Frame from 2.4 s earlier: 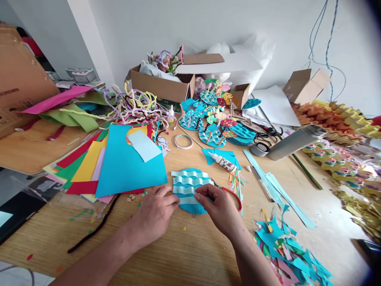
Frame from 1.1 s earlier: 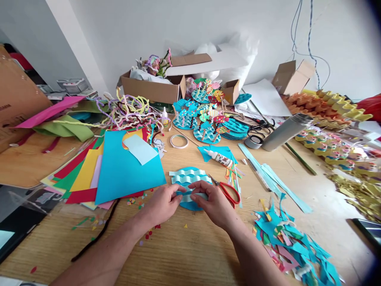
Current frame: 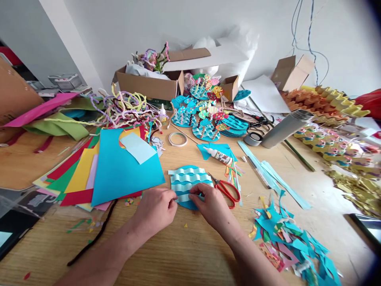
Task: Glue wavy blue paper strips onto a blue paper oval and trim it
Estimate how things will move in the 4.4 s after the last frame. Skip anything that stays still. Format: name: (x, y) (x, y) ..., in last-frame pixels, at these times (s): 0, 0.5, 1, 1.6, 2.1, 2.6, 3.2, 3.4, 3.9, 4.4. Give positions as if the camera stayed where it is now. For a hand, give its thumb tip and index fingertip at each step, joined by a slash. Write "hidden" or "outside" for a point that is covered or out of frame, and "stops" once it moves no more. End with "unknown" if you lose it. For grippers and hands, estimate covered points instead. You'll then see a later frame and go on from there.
left hand: (170, 199)/(177, 202) (170, 204)/(174, 210) (170, 204)/(175, 208) (170, 205)/(171, 212) (170, 205)/(170, 214) (171, 205)/(171, 214) (170, 204)/(171, 212) (171, 204)/(171, 213) (172, 204)/(172, 213) (170, 201)/(176, 205)

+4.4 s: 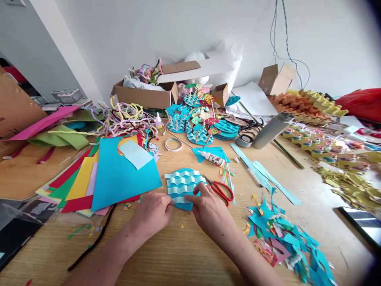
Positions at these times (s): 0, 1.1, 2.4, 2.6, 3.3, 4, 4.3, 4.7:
left hand: (167, 203)/(173, 207) (165, 201)/(172, 205) (173, 213)/(180, 200) (173, 212)/(179, 199) (172, 212)/(180, 200) (176, 215)/(186, 207) (177, 216)/(187, 206) (177, 216)/(188, 205)
right hand: (198, 202)/(185, 201) (210, 177)/(207, 170) (199, 198)/(195, 194) (198, 197)/(194, 193) (194, 198)/(190, 191) (196, 198)/(191, 195) stops

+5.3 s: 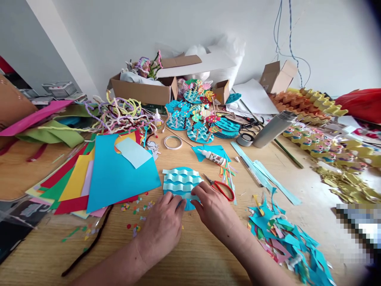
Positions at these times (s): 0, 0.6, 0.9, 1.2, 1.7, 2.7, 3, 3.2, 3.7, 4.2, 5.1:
left hand: (179, 218)/(187, 204) (174, 216)/(182, 217) stops
right hand: (195, 200)/(193, 200) (198, 202)/(192, 205) (200, 202)/(192, 204) (200, 201)/(191, 204) (200, 202)/(191, 205) (201, 203)/(192, 207) (201, 203)/(192, 208) (200, 202)/(192, 207) (201, 203)/(193, 208) (200, 204)/(190, 204) (202, 205)/(192, 207)

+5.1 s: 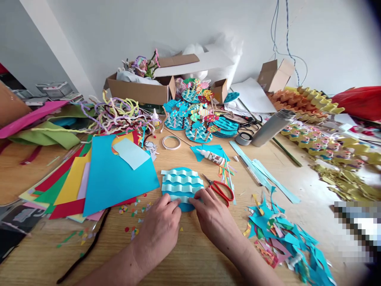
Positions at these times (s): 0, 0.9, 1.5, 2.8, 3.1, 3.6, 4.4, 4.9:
left hand: (171, 217)/(180, 218) (172, 213)/(180, 220) (186, 219)/(192, 217) (184, 220)/(198, 206) stops
right hand: (201, 206)/(191, 208) (202, 206)/(188, 197) (204, 200)/(200, 195) (205, 201)/(204, 201) stops

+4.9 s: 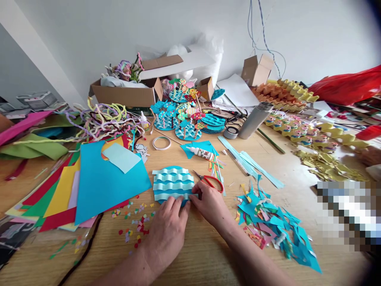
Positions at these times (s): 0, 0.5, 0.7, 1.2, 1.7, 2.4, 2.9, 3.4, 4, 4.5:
left hand: (177, 216)/(190, 203) (177, 216)/(190, 201) (177, 217)/(190, 202) (177, 215)/(185, 210) (177, 218)/(184, 212) (179, 217)/(185, 207) (180, 214)/(185, 211) (182, 215)/(184, 212) (179, 219)/(185, 213) (177, 219)/(184, 215)
right hand: (193, 196)/(193, 195) (193, 195)/(190, 196) (193, 197)/(189, 202) (197, 207)/(188, 202) (199, 203)/(190, 204) (198, 204)/(188, 204) (196, 208)/(190, 208) (200, 201)/(192, 202) (196, 200)/(189, 204) (200, 193)/(194, 195)

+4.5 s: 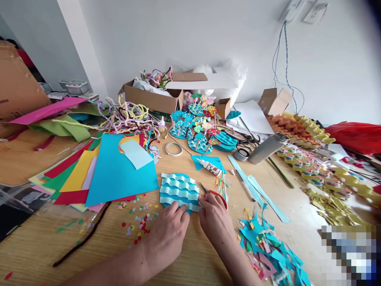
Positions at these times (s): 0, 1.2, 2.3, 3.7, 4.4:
blue paper oval with wavy strips: (179, 194) (179, 194) (179, 194) (188, 191) (191, 190)
light blue paper strip: (180, 203) (181, 205) (181, 205) (188, 202) (191, 201)
left hand: (179, 225)/(186, 224) (172, 207)/(182, 206) (156, 191)/(162, 179) (166, 180)/(165, 174) (175, 186)/(170, 194)
right hand: (205, 206)/(197, 207) (202, 212)/(193, 216) (204, 203)/(203, 184) (213, 194)/(215, 190) (214, 194)/(215, 189)

